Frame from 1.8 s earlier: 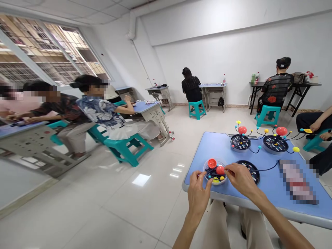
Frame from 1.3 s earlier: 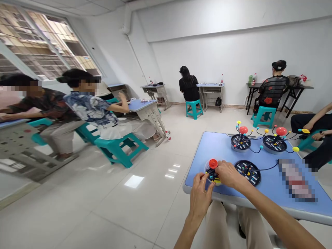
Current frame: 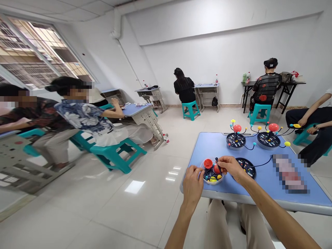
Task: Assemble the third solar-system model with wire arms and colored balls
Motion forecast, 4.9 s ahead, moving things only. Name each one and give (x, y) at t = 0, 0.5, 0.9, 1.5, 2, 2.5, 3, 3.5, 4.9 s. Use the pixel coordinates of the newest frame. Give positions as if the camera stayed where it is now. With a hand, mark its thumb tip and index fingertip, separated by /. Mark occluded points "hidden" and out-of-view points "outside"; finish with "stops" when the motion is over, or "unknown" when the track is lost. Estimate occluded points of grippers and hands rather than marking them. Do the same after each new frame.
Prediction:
straight black connector rod: (217, 162) (217, 162) (215, 162) (201, 164) (195, 167) (203, 167) (209, 170) (211, 171) (216, 172)
bent black wire arm: hidden hidden hidden hidden hidden (230, 157) (235, 159) (240, 157) (239, 164)
left hand: (203, 171)/(205, 171) (210, 170)/(216, 175) (208, 176)/(210, 181) (201, 161)/(202, 162) (193, 167)/(194, 165) (199, 170)/(199, 167) (207, 173)/(206, 170) (207, 175)/(205, 171) (213, 174)/(212, 171)
right hand: (217, 164)/(219, 167) (219, 165)/(218, 167) (216, 163)/(215, 163) (213, 171)/(214, 176) (215, 170)/(212, 174) (229, 160)/(224, 156) (231, 160)/(227, 162) (233, 161)/(229, 163) (232, 166)/(229, 167)

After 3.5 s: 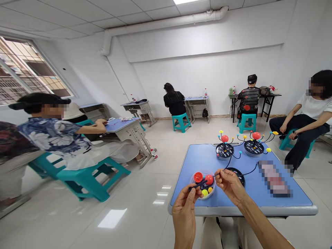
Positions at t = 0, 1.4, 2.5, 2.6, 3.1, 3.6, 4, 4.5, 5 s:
straight black connector rod: (200, 184) (204, 184) (238, 173) (238, 174) (238, 175) (239, 174) (238, 176) (239, 177) (238, 181)
bent black wire arm: (227, 167) (226, 174) (260, 186) (260, 186) (258, 188) (257, 187) (256, 192) (256, 193) (253, 196)
left hand: (195, 189)/(194, 185) (201, 187)/(201, 184) (232, 168)/(237, 166) (233, 168)/(238, 166) (234, 169)/(239, 169) (235, 169)/(239, 170) (233, 171)/(238, 170) (235, 171)/(239, 171) (233, 175)/(234, 180)
right hand: (220, 171)/(217, 173) (219, 176)/(217, 177) (250, 182)/(247, 178) (250, 183)/(247, 178) (250, 185)/(247, 180) (251, 185)/(247, 181) (250, 189)/(245, 183) (250, 189)/(246, 183) (248, 193)/(242, 188)

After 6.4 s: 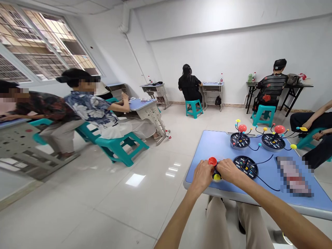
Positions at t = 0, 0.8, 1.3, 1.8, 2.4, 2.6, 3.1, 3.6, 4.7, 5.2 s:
straight black connector rod: hidden hidden (216, 158) (222, 167) (222, 175) (224, 178) (228, 176) (228, 176) (233, 174) (237, 175)
bent black wire arm: hidden (226, 162) (249, 171) (251, 165) (251, 171) (251, 173) (251, 177) (256, 175) (259, 173) (262, 170)
left hand: (210, 170)/(214, 173) (209, 166)/(211, 170) (218, 161)/(214, 160) (223, 173)/(220, 165) (217, 174)/(216, 170) (218, 174)/(215, 167) (219, 175)/(217, 171) (220, 176)/(218, 173) (227, 173)/(222, 170) (231, 175)/(225, 171)

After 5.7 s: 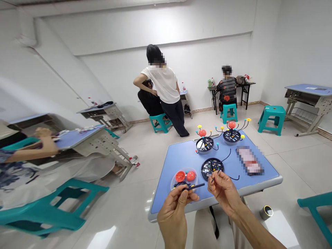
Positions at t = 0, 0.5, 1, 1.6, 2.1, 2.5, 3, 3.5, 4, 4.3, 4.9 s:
straight black connector rod: (195, 187) (198, 186) (196, 185) (198, 184) (202, 181) (210, 160) (209, 161) (208, 160) (209, 161) stops
bent black wire arm: (213, 173) (216, 177) (214, 177) (214, 175) (217, 175) (227, 155) (217, 147) (211, 150) hidden hidden hidden
left hand: (186, 190)/(185, 187) (189, 188)/(188, 186) (187, 188)/(186, 186) (190, 190)/(190, 187) (197, 183)/(197, 180) (208, 163)/(210, 161) (211, 161)/(213, 159) (212, 163)/(210, 160) (209, 164)/(213, 162) stops
right hand: (215, 173)/(215, 178) (213, 174)/(211, 179) (214, 174)/(211, 179) (210, 174)/(209, 180) (213, 172)/(212, 177) (217, 160)/(217, 159) (212, 152)/(211, 152) (209, 153)/(208, 155) (207, 154)/(209, 158) (206, 155)/(209, 159) (205, 156)/(209, 158)

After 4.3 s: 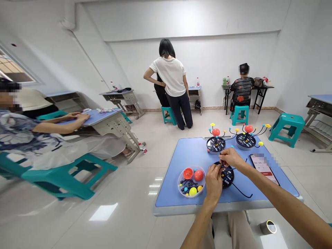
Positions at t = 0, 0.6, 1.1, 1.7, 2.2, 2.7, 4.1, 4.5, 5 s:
straight black connector rod: hidden hidden hidden hidden hidden hidden (195, 192) (196, 200) (199, 204)
left hand: (220, 168)/(225, 166) (220, 169)/(225, 168) (222, 170)/(225, 168) (223, 173)/(224, 171) (203, 197)/(206, 193) (185, 199)/(188, 193) (186, 200)/(191, 193) (190, 212)/(191, 203) (193, 215)/(196, 206)
right hand: (218, 157)/(221, 162) (217, 158)/(221, 161) (217, 163)/(222, 166) (220, 163)/(226, 168) (201, 176)/(201, 181) unknown

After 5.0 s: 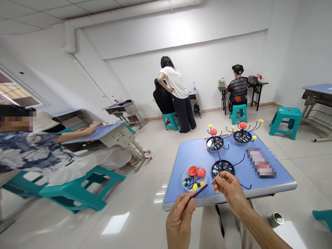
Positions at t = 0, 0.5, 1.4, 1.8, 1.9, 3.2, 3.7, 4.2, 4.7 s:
straight black connector rod: (200, 191) (199, 190) (202, 188) (201, 187) (201, 187) (208, 185) (209, 185) (211, 187) (211, 189)
bent black wire arm: (216, 180) (216, 178) (218, 176) (220, 176) (220, 175) (223, 174) (224, 175) (226, 181) (227, 181)
left hand: (195, 199)/(197, 194) (193, 198)/(196, 193) (196, 197)/(197, 191) (195, 195)/(195, 190) (195, 195)/(195, 190) (200, 192)/(200, 188) (201, 194)/(203, 188) (207, 193)/(204, 185) (205, 193)/(205, 187)
right hand: (217, 176)/(219, 180) (216, 175)/(218, 179) (216, 175)/(217, 179) (218, 176)/(219, 178) (218, 176)/(219, 178) (221, 175)/(221, 179) (219, 175)/(221, 181) (225, 179)/(226, 185) (223, 180)/(225, 188)

